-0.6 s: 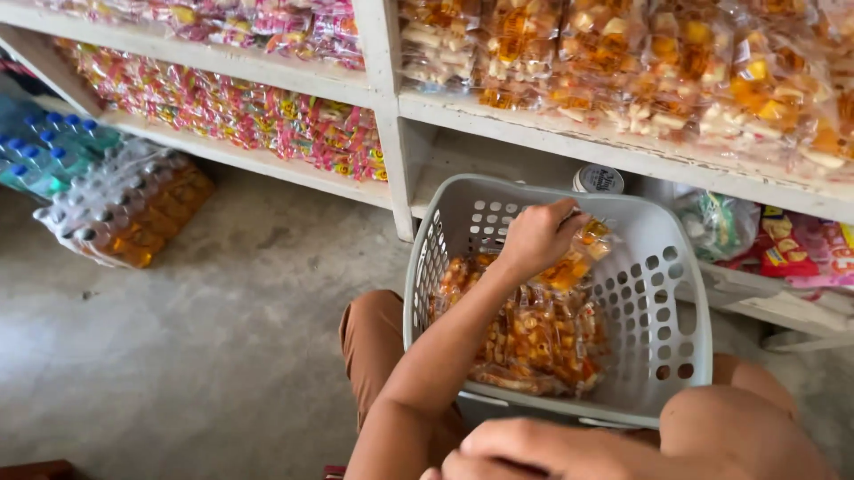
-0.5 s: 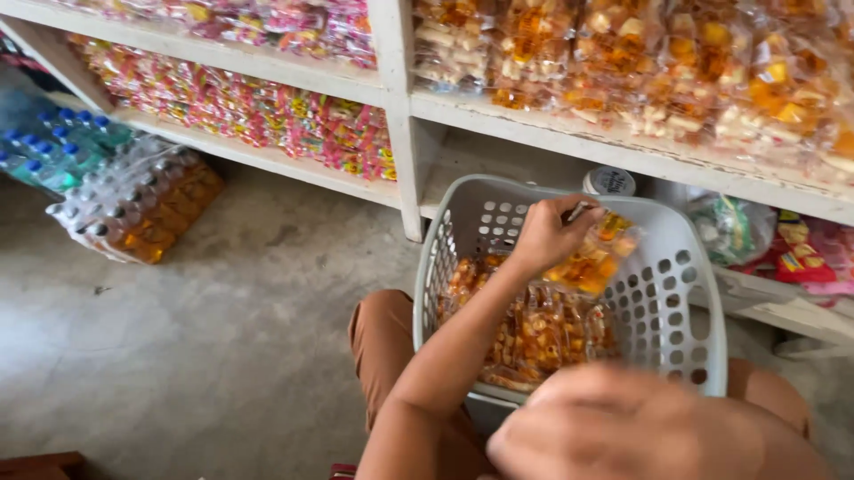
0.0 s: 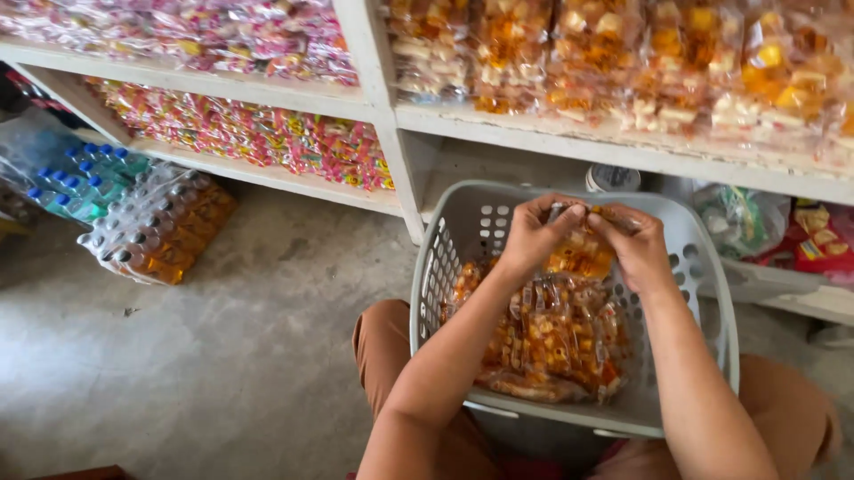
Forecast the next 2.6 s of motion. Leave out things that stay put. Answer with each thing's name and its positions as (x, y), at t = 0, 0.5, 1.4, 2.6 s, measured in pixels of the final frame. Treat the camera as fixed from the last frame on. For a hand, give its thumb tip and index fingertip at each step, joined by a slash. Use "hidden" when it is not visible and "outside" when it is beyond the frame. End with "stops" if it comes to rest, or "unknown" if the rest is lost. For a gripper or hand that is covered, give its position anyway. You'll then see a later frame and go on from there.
clear packet of orange snacks: (582, 248) (604, 259) (596, 235) (573, 256)
left hand: (583, 216)/(582, 210) (604, 239)/(607, 236) (592, 223)/(566, 190) (570, 236)/(572, 228)
right hand: (583, 222)/(592, 218) (622, 211)/(627, 216) (608, 232)/(607, 206) (587, 238)/(587, 231)

